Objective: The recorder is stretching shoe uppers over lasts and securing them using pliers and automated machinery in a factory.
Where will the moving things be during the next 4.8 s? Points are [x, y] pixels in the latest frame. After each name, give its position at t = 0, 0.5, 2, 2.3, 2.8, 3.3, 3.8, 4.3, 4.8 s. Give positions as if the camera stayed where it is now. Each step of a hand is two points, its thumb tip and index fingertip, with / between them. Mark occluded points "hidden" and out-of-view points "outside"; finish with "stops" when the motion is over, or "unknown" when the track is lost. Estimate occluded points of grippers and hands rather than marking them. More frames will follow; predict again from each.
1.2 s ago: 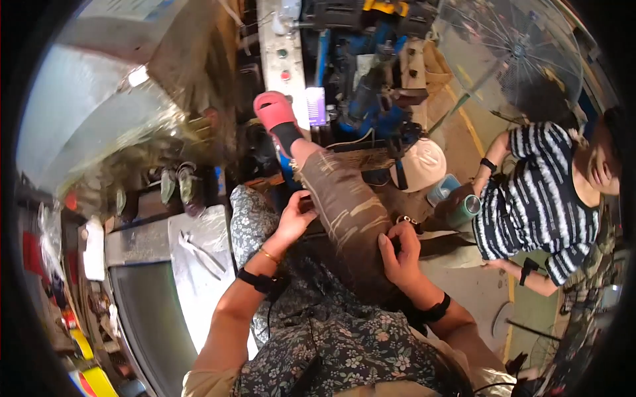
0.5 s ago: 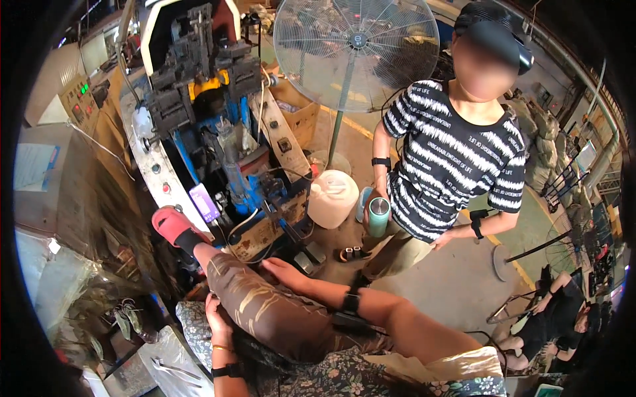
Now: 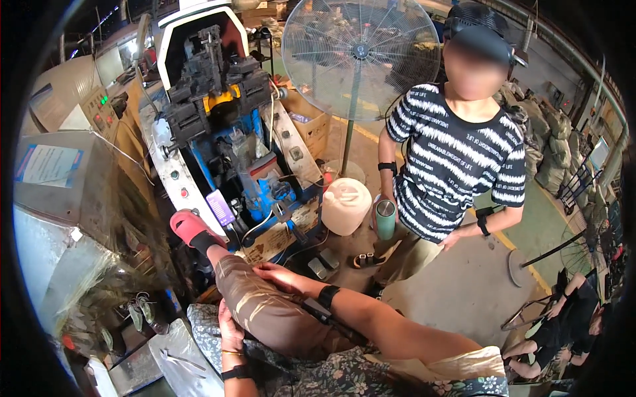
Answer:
left hand: [233, 303]/[231, 296] [227, 310]/[224, 308] [243, 318]/[239, 308] [251, 329]/[247, 319] [243, 323]/[239, 312] [231, 322]/[226, 318] [255, 330]/[256, 328] [275, 327]/[271, 322] [279, 323]/[277, 319]
right hand: [253, 267]/[251, 271] [249, 265]/[250, 269] [269, 289]/[267, 289] [267, 284]/[262, 287] [282, 302]/[274, 305] [263, 285]/[264, 287] [239, 315]/[234, 305] [235, 327]/[233, 317] [235, 329]/[233, 316]

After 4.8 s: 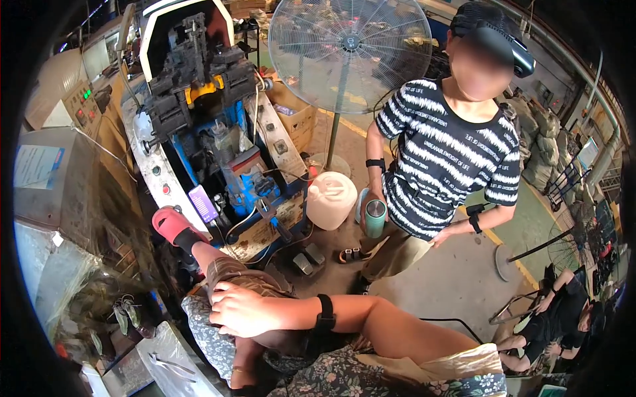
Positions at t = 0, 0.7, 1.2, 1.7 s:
left hand: [267, 324]/[265, 321] [226, 353]/[222, 347] outside unknown
right hand: [224, 336]/[221, 322] [224, 327]/[216, 317] [205, 358]/[194, 354] outside

